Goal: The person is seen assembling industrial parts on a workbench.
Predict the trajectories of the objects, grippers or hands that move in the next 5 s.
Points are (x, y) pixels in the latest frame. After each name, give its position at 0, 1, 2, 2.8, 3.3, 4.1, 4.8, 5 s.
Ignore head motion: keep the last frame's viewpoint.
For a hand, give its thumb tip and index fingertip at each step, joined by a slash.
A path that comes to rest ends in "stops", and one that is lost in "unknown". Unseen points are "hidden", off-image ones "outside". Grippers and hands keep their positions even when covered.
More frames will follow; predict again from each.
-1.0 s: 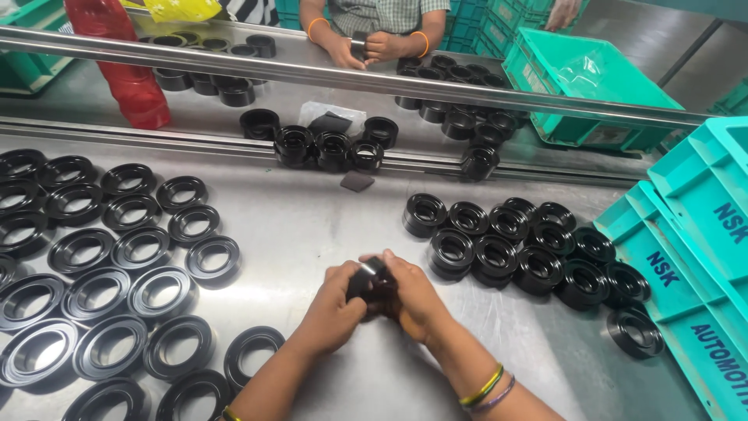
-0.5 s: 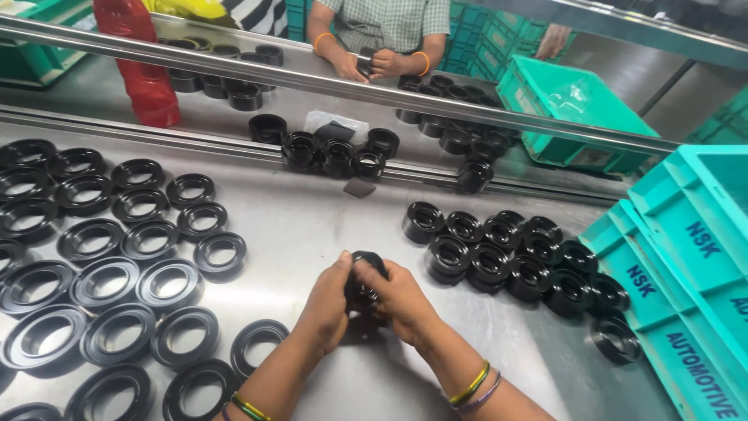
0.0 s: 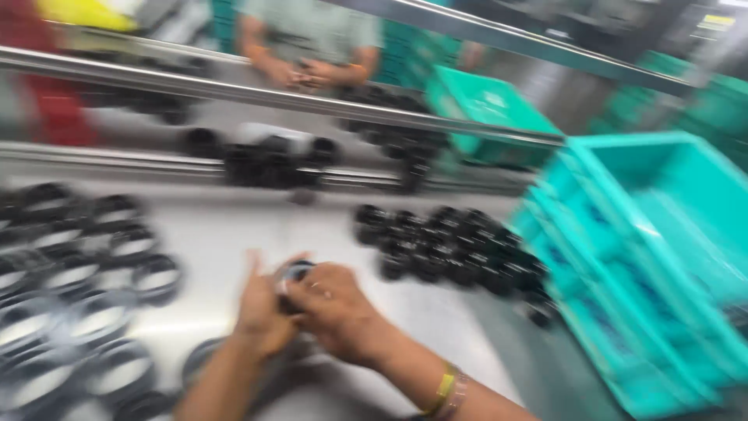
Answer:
black metal ring: (296, 284) (513, 311) stops
black metal ring: (157, 278) (276, 252) (303, 262) (309, 262) (301, 261) (293, 268) (476, 303) (476, 306)
black metal ring: (103, 319) (103, 319) (103, 319) (103, 319) (103, 319) (103, 319) (159, 283) (276, 248)
left hand: (252, 252)/(307, 257) (291, 268)/(284, 246) (304, 290)/(310, 257) (309, 289)/(314, 256) (299, 273)/(308, 262) (251, 238)/(307, 235) (186, 276)/(173, 281) (256, 244)/(260, 248)
right hand: (298, 320)/(288, 287) (304, 257)/(311, 226) (318, 255)/(302, 243) (323, 251)/(308, 247) (327, 250)/(310, 259) (301, 272)/(293, 249) (459, 305)/(460, 292) (376, 279)/(379, 254)

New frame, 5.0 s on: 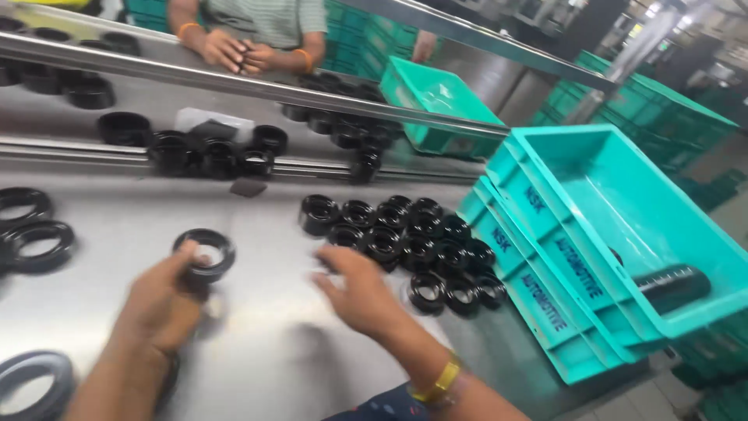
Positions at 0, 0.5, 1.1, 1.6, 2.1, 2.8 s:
black metal ring: (203, 255) (268, 283) (262, 273) (244, 274) (221, 279) (420, 273)
left hand: (187, 251)/(193, 255) (273, 309)/(280, 271) (273, 304)/(281, 272) (259, 283)/(269, 275) (209, 262)/(240, 260) (239, 243)/(291, 253)
right hand: (320, 278)/(322, 252) (287, 256)/(262, 269) (281, 261)/(261, 262) (290, 257)/(272, 266) (252, 298)/(252, 264) (402, 300)/(402, 277)

